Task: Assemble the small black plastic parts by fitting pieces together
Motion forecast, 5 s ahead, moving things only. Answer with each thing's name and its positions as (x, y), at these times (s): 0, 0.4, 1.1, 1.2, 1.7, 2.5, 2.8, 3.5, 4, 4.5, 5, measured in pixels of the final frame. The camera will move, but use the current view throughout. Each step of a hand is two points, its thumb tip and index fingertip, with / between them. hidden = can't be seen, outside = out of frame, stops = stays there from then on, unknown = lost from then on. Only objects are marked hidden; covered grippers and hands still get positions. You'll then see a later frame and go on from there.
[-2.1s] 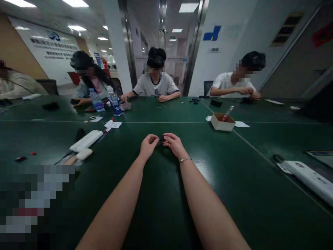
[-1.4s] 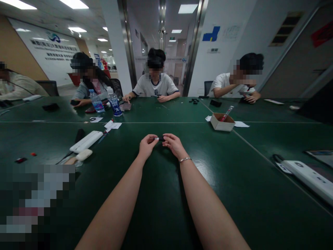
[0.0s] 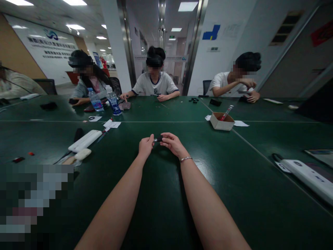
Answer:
left hand: (153, 134)/(154, 145) (156, 135)/(155, 144) (157, 137)/(156, 135) (156, 136)/(156, 135) (156, 137)/(157, 135) stops

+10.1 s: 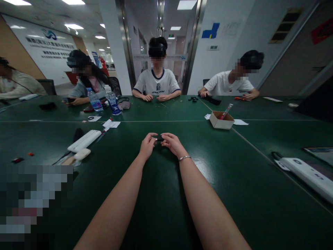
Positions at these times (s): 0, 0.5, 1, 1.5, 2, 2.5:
right hand: (161, 136)/(162, 135) (161, 136)/(162, 135) (161, 136)/(161, 135) (161, 136)/(162, 135) (161, 136)/(162, 135) (157, 145)/(158, 140)

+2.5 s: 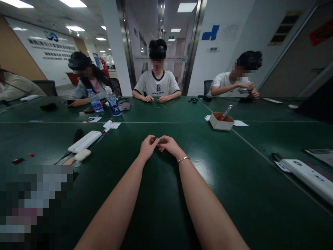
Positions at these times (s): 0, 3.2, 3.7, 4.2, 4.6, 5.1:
small black part with silver tip: (154, 139) (154, 145) (155, 144) (157, 145) (153, 141) (157, 142)
left hand: (158, 140)/(157, 140) (162, 145)/(158, 145) (163, 144)/(160, 144) (164, 145)/(163, 143) (158, 139)/(159, 138) (161, 142)/(160, 140)

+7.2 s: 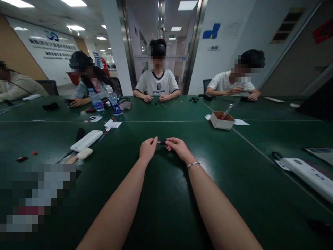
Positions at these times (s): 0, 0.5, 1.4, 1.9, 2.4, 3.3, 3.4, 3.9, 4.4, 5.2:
left hand: (157, 137)/(157, 146) (159, 139)/(159, 141) (160, 138)/(158, 146) (158, 138)/(156, 149) (159, 139)/(160, 138) (160, 142)/(160, 137) (158, 140)/(160, 138) (159, 140)/(161, 138) (160, 141)/(161, 137) (162, 141)/(161, 143)

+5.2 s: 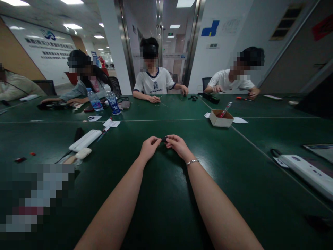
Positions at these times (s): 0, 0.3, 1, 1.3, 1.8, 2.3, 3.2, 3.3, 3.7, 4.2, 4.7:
left hand: (161, 139)/(160, 142) (158, 139)/(158, 135) (158, 140)/(160, 137) stops

